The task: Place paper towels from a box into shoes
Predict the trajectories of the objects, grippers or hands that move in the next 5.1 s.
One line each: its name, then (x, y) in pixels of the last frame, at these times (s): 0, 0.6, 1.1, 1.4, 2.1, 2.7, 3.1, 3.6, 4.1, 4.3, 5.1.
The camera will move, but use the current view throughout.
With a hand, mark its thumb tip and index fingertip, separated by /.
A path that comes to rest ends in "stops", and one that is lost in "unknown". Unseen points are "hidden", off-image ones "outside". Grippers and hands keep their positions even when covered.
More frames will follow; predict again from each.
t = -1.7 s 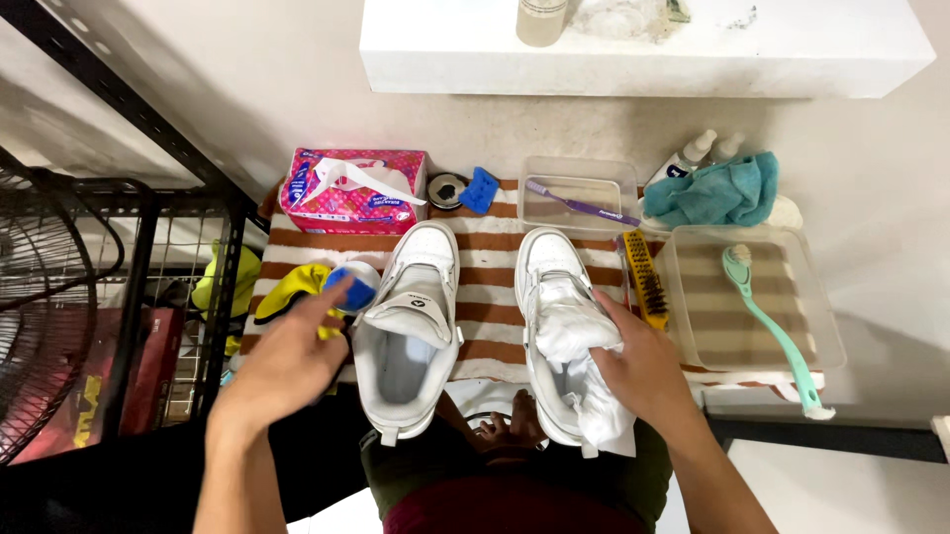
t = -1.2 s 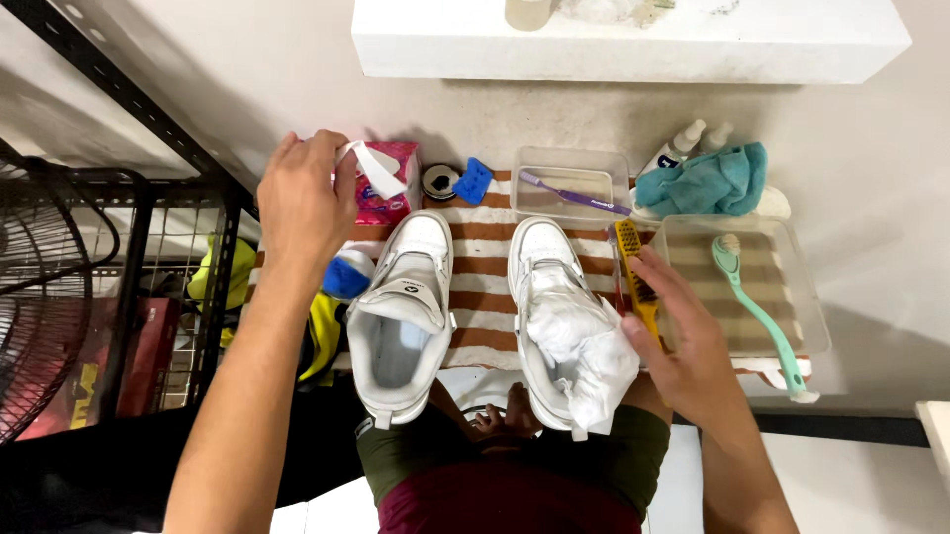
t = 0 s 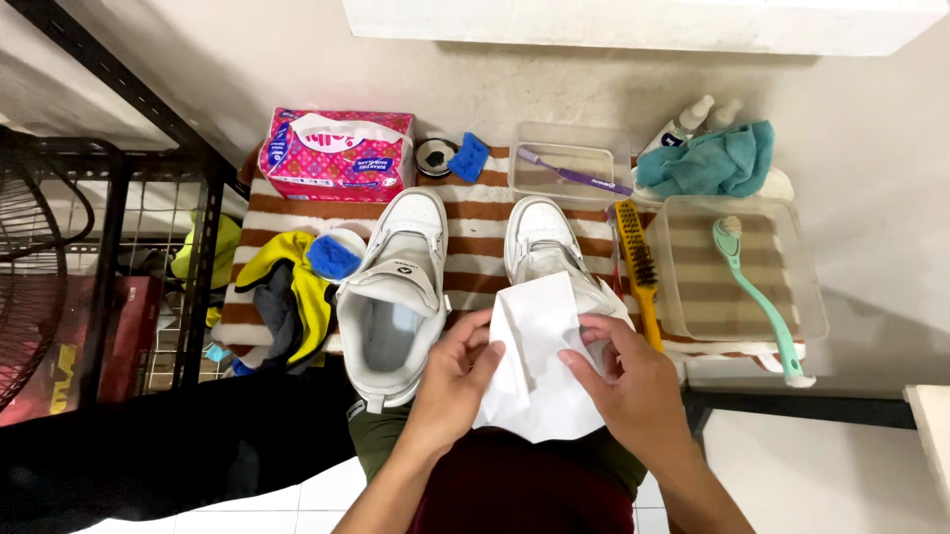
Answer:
white paper towel: (537, 359) (557, 423) (546, 360) (550, 350) (548, 344) (548, 344) (548, 344) hidden hidden hidden hidden
white paper towel: (344, 129) (344, 129) (344, 129) (344, 129) (355, 140) (510, 345) (564, 355) (549, 340) (553, 348) stops
white paper towel: hidden hidden hidden hidden hidden (347, 127) (347, 127) (347, 127) (347, 127) (340, 107) (529, 369)
left hand: (504, 347)/(509, 313) (491, 395)/(532, 382) (502, 363)/(512, 357) (508, 390)/(443, 325) (333, 155)/(337, 136) (465, 318)/(478, 299) (489, 391)/(489, 358) (506, 421)/(483, 420) (360, 142)/(313, 77) (332, 117)/(336, 110) (462, 381)/(472, 366)
right hand: (566, 359)/(581, 325) (596, 358)/(592, 356) (577, 293)/(575, 252) (575, 281)/(572, 241) (653, 314)/(652, 282) (595, 396)/(599, 264) (608, 318)/(636, 247) (581, 292)/(602, 246) (617, 309)/(634, 268) (629, 312)/(639, 279) (615, 339)/(604, 264)

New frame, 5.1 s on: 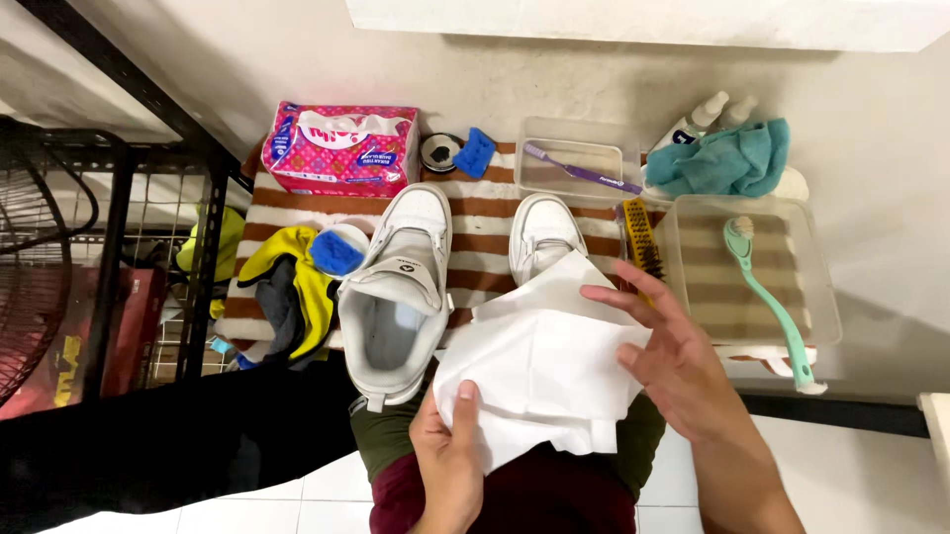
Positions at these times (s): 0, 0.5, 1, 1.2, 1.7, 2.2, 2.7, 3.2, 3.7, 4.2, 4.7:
white sneaker: (546, 240) (546, 240) (546, 240) (546, 240) (546, 240) (546, 240) (546, 240) (546, 240) (546, 240) (569, 258) (574, 264)
white paper towel: (534, 374) (568, 384) (554, 336) (560, 327) (570, 325) (569, 317) (563, 346) (574, 358) (573, 357) (588, 317) (592, 321)
left hand: (465, 384)/(476, 367) (508, 404)/(507, 380) (517, 408)/(488, 433) (559, 400)/(521, 343) (553, 398)/(519, 339) (571, 404)/(512, 326) (521, 353)/(497, 307) (543, 332)/(542, 312) (546, 324)/(539, 328) (539, 356)/(499, 300) (581, 406)/(507, 331)
right hand: (624, 345)/(613, 266) (574, 291)/(561, 267) (572, 291)/(576, 268) (570, 369)/(577, 347) (521, 383)/(543, 358) (507, 363)/(548, 368) (567, 356)/(561, 337) (586, 322)/(571, 289) (587, 299)/(574, 275) (545, 351)/(535, 321) (531, 358)/(538, 371)

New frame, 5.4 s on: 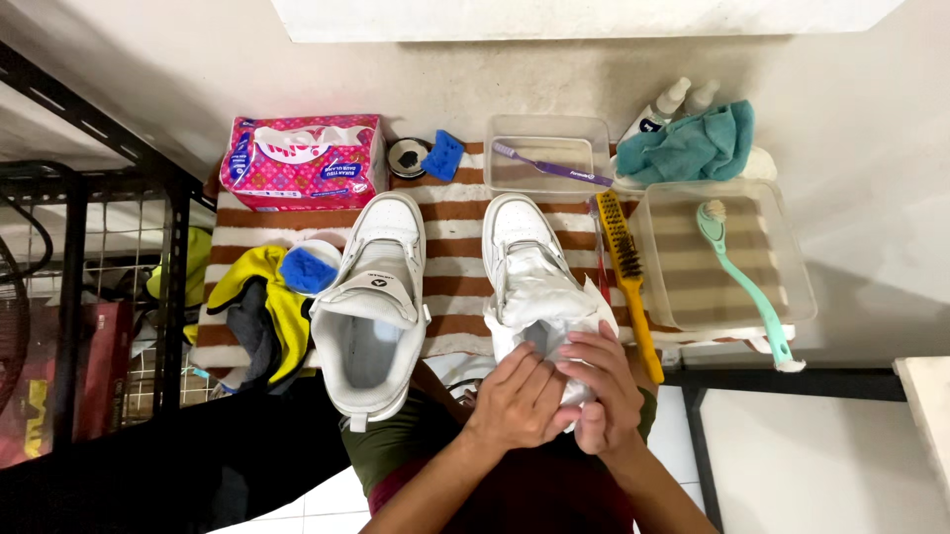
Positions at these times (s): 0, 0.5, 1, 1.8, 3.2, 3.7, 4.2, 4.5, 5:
white sneaker: (539, 294) (539, 294) (535, 287) (535, 286) (526, 294) (526, 297) (529, 299) (556, 239) (561, 212)
white paper towel: (558, 332) (551, 327) (541, 347) (550, 319) (538, 349) (539, 359) (543, 362) (557, 303) (564, 273)
left hand: (581, 420)/(570, 365) (566, 404)/(551, 388) (541, 443)/(543, 352) (497, 384)/(468, 303) (521, 342)/(480, 280) (523, 326)/(485, 260) (511, 342)/(504, 283) (521, 286)/(530, 229) (561, 248)/(530, 174)
right hand: (600, 403)/(567, 367) (589, 405)/(557, 374) (570, 412)/(551, 351) (492, 359)/(512, 320) (544, 341)/(567, 273) (535, 325)/(553, 253) (557, 332)/(545, 285) (579, 283)/(575, 239) (580, 246)/(585, 198)

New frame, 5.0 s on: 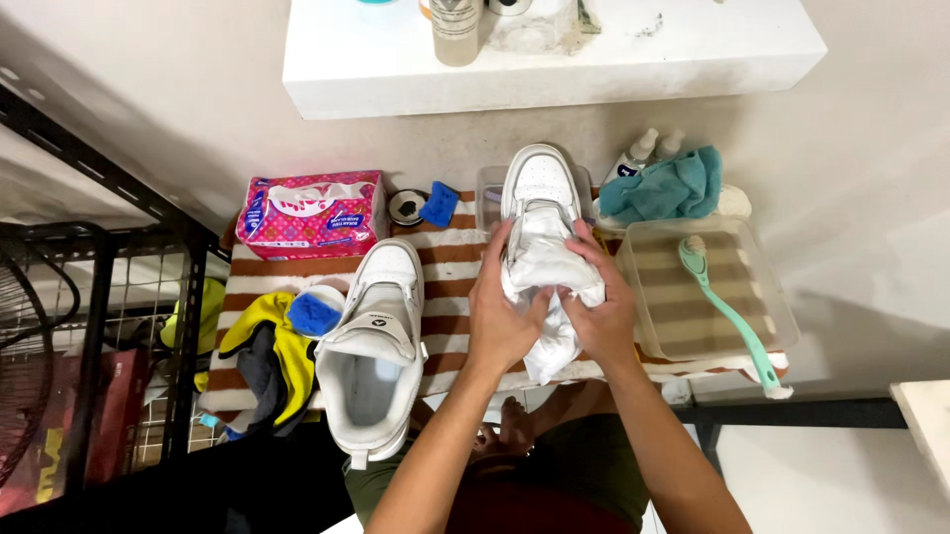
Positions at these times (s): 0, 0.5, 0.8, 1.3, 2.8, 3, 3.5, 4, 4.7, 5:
white sneaker: (373, 344) (373, 344) (373, 344) (373, 344) (373, 344) (373, 344) (373, 344) (371, 349) (396, 330) (381, 346)
left hand: (546, 288)/(514, 223) (518, 285)/(504, 236) (539, 292)/(496, 235) (501, 325)/(487, 266) (515, 318)/(490, 276) (517, 319)/(493, 278) (531, 319)/(498, 275) (307, 365)/(274, 310) (341, 318)/(350, 296) (329, 212)/(287, 159)
right hand: (565, 286)/(566, 243) (566, 287)/(570, 238) (563, 293)/(588, 226) (604, 302)/(607, 247) (555, 300)/(587, 258) (559, 299)/(589, 261) (574, 293)/(604, 256) (424, 377)/(432, 324) (446, 332)/(433, 297) (432, 347)/(435, 284)

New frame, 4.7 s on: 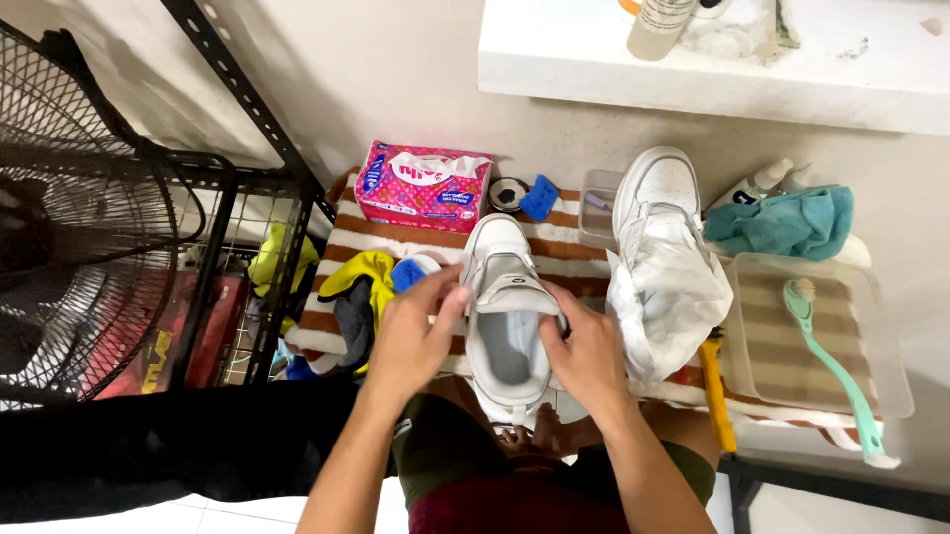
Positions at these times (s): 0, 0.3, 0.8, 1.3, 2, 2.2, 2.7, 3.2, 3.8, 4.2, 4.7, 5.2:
white sneaker: (508, 304) (504, 315) (504, 315) (504, 315) (504, 315) (514, 296) (513, 294) (546, 299) stops
white paper towel: (438, 166) (455, 165) (487, 198) (562, 371) (552, 330) (557, 341) (554, 351) (585, 350) (585, 350) (585, 350) (585, 350) hidden
white paper towel: hidden hidden hidden (446, 162) (446, 162) (446, 162) (446, 162) (468, 154) (516, 409) (520, 404) (549, 441) (561, 370)
left hand: (462, 282)/(466, 264) (454, 182)/(429, 125) (459, 190)/(482, 180) (488, 322)/(504, 311) (550, 363)/(535, 327) (534, 339)/(540, 321) (523, 333)/(506, 361) (437, 166)/(442, 175) (473, 336)/(488, 318) (501, 368)/(524, 333) (524, 424)/(557, 392) (488, 334)/(490, 329)
right hand: (546, 318)/(537, 282) (543, 328)/(558, 268) (556, 311)/(577, 252) (603, 331)/(632, 283) (562, 361)/(572, 314) (550, 365)/(570, 318) (558, 356)/(553, 323) (598, 392)/(608, 346) (607, 383)/(573, 321) (580, 401)/(579, 340) (584, 413)/(550, 372) (631, 354)/(642, 335)

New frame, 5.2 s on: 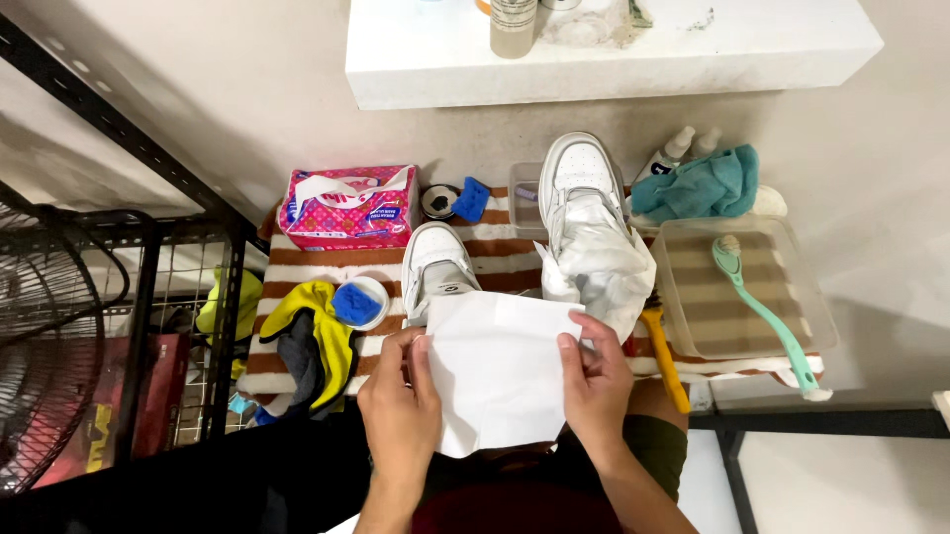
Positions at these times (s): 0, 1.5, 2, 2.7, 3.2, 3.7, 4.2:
white paper towel: (502, 368) (493, 330) (486, 363) (504, 291) stops
white paper towel: (341, 187) (341, 187) (341, 187) (398, 272) (504, 391) (499, 354) (509, 359)
left hand: (419, 346)/(423, 341) (471, 369)/(470, 356) (469, 342)/(454, 369) (353, 276)/(374, 251) (442, 371)/(448, 350) (475, 370)/(457, 345) (484, 350)/(483, 335)
right hand: (568, 339)/(577, 319) (501, 380)/(509, 325) (517, 339)/(510, 305) (561, 376)/(554, 336) (555, 368)/(550, 359) (549, 350)/(549, 382) (530, 464)/(589, 387)

